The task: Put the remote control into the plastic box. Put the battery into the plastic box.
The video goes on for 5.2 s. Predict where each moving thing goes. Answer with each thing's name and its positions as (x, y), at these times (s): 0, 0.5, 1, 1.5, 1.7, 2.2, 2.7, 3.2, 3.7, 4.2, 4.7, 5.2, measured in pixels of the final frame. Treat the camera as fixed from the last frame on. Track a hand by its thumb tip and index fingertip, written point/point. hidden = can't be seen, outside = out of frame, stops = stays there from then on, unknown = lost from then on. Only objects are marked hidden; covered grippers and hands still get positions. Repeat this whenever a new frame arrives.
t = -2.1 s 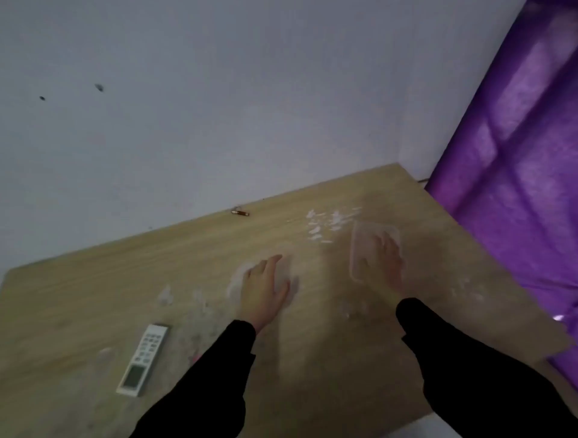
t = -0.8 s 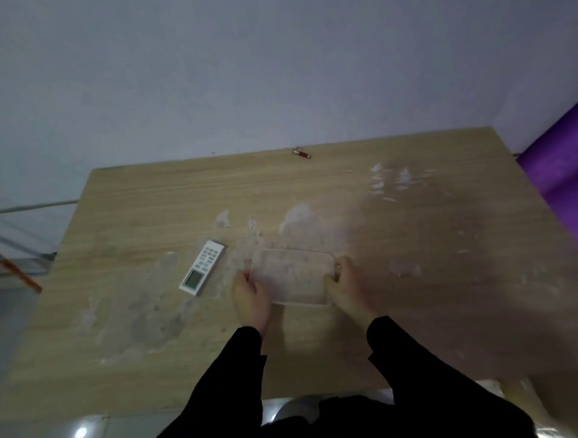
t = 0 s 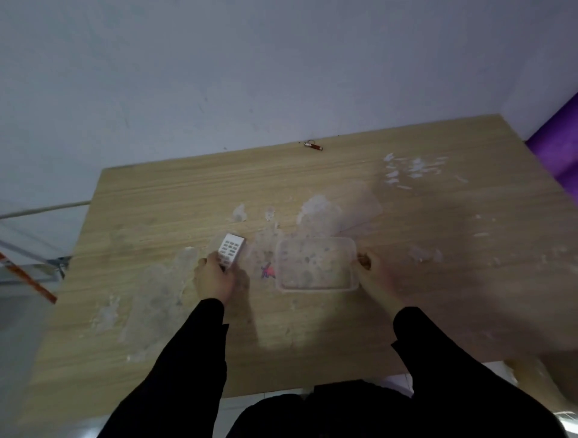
white remote control: (225, 258) (311, 265) (310, 276) stops
small red battery: (313, 145) (313, 145) (313, 145) (313, 145) (312, 147) (315, 155) (308, 219) (314, 238) (318, 253) (319, 264) stops
clear plastic lid: (350, 208) (350, 208) (350, 208) (350, 208) (350, 208) (350, 208) (350, 208) (350, 208) (350, 208) (350, 208) (350, 204) (325, 215)
left hand: (231, 267)/(216, 258) (305, 270)/(314, 252) (301, 247)/(306, 238) (271, 218)/(265, 206) (270, 218)/(265, 205) (271, 218)/(265, 204) (285, 205)/(291, 203) (306, 244)/(303, 233) (295, 253)/(294, 258) (295, 254)/(294, 256) (292, 241)/(298, 240) (297, 201)/(298, 198)
right hand: (351, 261)/(349, 260) (351, 259)/(349, 256) (358, 243)/(358, 244) (332, 179)/(328, 173) (316, 159)/(315, 147) (315, 156)/(312, 153) (309, 219)/(307, 216) (313, 241)/(310, 237) (321, 252)/(321, 251) (333, 224)/(327, 223) (342, 233)/(340, 229) (324, 189)/(326, 187)

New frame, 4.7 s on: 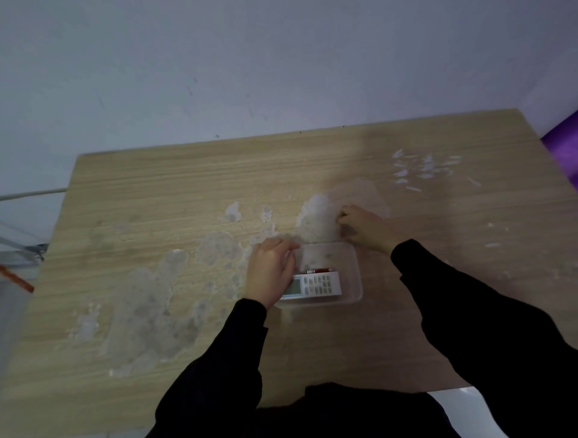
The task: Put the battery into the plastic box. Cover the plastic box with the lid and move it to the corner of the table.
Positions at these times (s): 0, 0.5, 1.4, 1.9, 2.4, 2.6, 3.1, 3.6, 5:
clear plastic box: (319, 274) (319, 274) (319, 274) (314, 279) (314, 282) (316, 281) (313, 282) stops
clear plastic lid: (355, 206) (331, 225) (313, 267) (312, 270) (313, 274) (316, 273) (313, 274) (313, 279) (310, 276)
left hand: (292, 251)/(298, 248) (300, 209)/(301, 205) (279, 274)/(266, 259) (277, 276)/(266, 260) (277, 278)/(267, 261) (283, 281)/(271, 258) (279, 284)/(266, 259) (272, 293)/(270, 270) (312, 280)/(301, 247)
right hand: (345, 238)/(343, 234) (332, 198)/(334, 196) (351, 258)/(349, 236) (360, 265)/(353, 238) (345, 257)/(347, 246) (356, 267)/(360, 243) (351, 271)/(356, 243) (359, 271)/(352, 250) (314, 279)/(312, 248)

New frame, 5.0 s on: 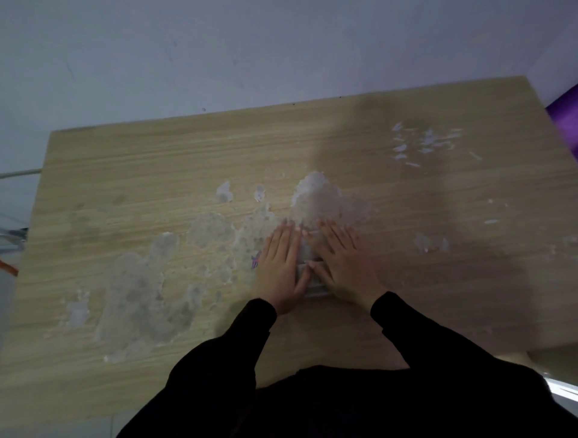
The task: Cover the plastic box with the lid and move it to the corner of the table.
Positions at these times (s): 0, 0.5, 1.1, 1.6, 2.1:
clear plastic box: (307, 265) (307, 265) (307, 265) (339, 245) (471, 138)
white remote control: (310, 277) (310, 277) (310, 277) (339, 255) (480, 137)
small red battery: hidden hidden hidden (348, 240) (479, 128)
clear plastic lid: (306, 257) (306, 257) (306, 259) (338, 240) (469, 135)
left hand: (308, 262)/(297, 228) (310, 260)/(298, 231) (302, 261)/(280, 231) (307, 253)/(293, 234) (431, 150)/(418, 139)
right hand: (311, 261)/(308, 229) (312, 258)/(308, 228) (324, 257)/(327, 228) (379, 248)/(377, 248) (514, 147)/(504, 144)

